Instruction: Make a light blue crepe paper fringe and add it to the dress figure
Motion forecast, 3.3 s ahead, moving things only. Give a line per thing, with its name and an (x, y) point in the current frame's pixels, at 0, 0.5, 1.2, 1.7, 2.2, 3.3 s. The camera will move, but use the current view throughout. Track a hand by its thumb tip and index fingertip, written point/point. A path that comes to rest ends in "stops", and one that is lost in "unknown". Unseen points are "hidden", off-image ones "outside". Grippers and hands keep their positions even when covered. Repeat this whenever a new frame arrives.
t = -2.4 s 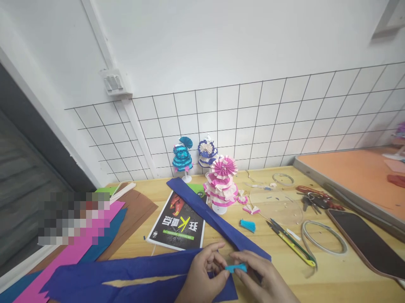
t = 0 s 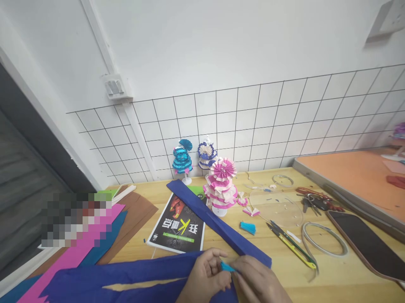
yellow and green thread snips: (291, 244) (291, 244) (291, 244) (291, 244) (291, 244) (237, 268)
left hand: (231, 273)/(228, 260) (232, 268)/(226, 268) (237, 282)/(229, 273) (230, 275)/(226, 263) (229, 273)/(229, 273) (236, 285)/(236, 277)
right hand: (237, 274)/(227, 274) (235, 274)/(230, 280) (234, 274)/(229, 279) (226, 277)/(230, 291) (233, 276)/(229, 283) (242, 271)/(234, 273)

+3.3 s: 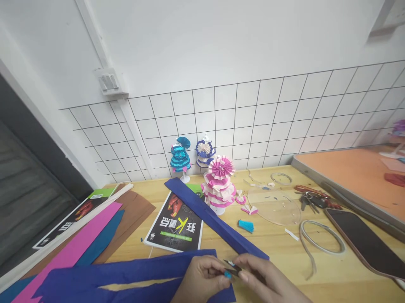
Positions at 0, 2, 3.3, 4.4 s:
light blue crepe paper fringe bundle: (227, 274) (227, 276) (223, 266) (227, 271)
yellow and green thread snips: (234, 268) (277, 232) (291, 244) (291, 244)
left hand: (234, 285)/(234, 277) (230, 270)/(226, 271) (226, 263)/(223, 261) (223, 274)/(228, 276)
right hand: (240, 271)/(232, 273) (275, 236)/(271, 232) (234, 274)/(228, 282) (233, 273)/(227, 271)

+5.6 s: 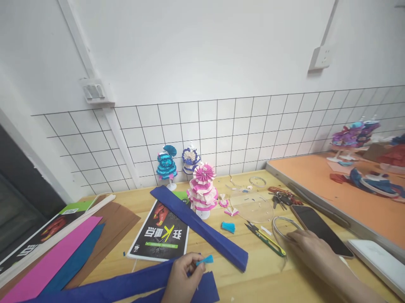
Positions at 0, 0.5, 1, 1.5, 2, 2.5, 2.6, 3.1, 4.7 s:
light blue crepe paper fringe bundle: (205, 262) (204, 257) (213, 273) (208, 281) (200, 276) (201, 287) (201, 286) (199, 277) (204, 258)
thin roll of white tape: (288, 230) (295, 242) (222, 239) (233, 237) (245, 288) outside outside (208, 300) (221, 288)
left hand: (206, 263)/(207, 266) (203, 258)/(201, 252) (208, 267)/(220, 280) (202, 265)/(202, 283) (196, 260)/(193, 274) (199, 264)/(194, 281) (198, 263)/(193, 281) (195, 255)/(193, 274) (206, 262)/(203, 264)
right hand: (290, 239)/(287, 245) (295, 251)/(298, 252) (229, 259)/(225, 267) (237, 261)/(231, 264) unknown

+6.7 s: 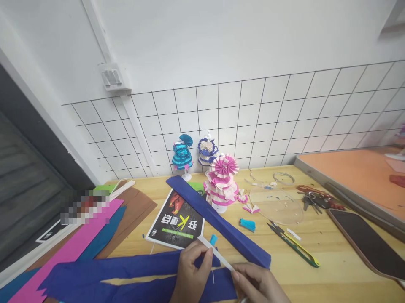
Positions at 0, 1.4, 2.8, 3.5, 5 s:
light blue crepe paper fringe bundle: (212, 242) (226, 252) (233, 261) (234, 262) (229, 268)
left hand: (211, 248)/(216, 262) (224, 267)/(233, 268) (226, 266)/(233, 270) (229, 272)/(235, 275) (224, 259)/(223, 277)
right hand: (230, 270)/(230, 289) (242, 267)/(244, 280) (233, 266)/(241, 283) (234, 265)/(243, 282) (232, 270)/(233, 286)

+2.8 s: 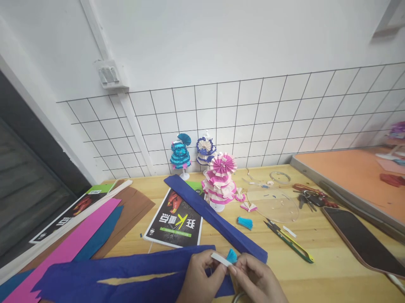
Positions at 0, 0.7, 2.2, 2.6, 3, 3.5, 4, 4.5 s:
light blue crepe paper fringe bundle: (231, 258) (232, 260) (227, 265) (226, 265) (227, 268) (230, 264) (233, 256) (230, 257)
left hand: (224, 264)/(230, 268) (227, 269)/(232, 273) (222, 257)/(221, 274) (223, 256)/(227, 272) (225, 256)/(227, 272) (222, 259)/(223, 267) (226, 271)/(235, 277) (224, 265)/(229, 254)
right hand: (231, 264)/(238, 280) (231, 262)/(240, 279) (229, 268)/(230, 283) (230, 268)/(226, 280) (229, 271)/(227, 281) (230, 263)/(237, 277) stops

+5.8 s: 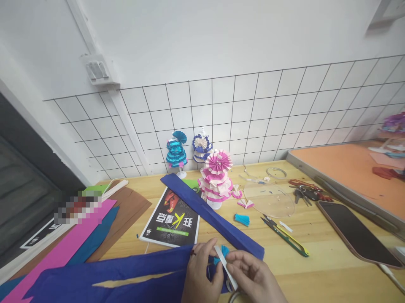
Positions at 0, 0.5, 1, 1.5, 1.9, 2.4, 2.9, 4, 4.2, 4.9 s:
light blue crepe paper fringe bundle: (222, 254) (224, 255) (227, 256) (229, 257) (228, 258) (229, 259) stops
left hand: (212, 262)/(215, 240) (215, 262)/(212, 238) (220, 263)/(212, 237) (221, 264)/(214, 236) (223, 264)/(215, 236) (221, 263)/(214, 236) (220, 260)/(213, 236) (217, 265)/(219, 243) (221, 266)/(225, 258) (216, 262)/(224, 268)
right hand: (226, 264)/(225, 263) (226, 261)/(226, 269) (227, 262)/(227, 273) (228, 261)/(233, 274) (226, 261)/(233, 275) (226, 265)/(227, 272) (226, 261)/(233, 273) stops

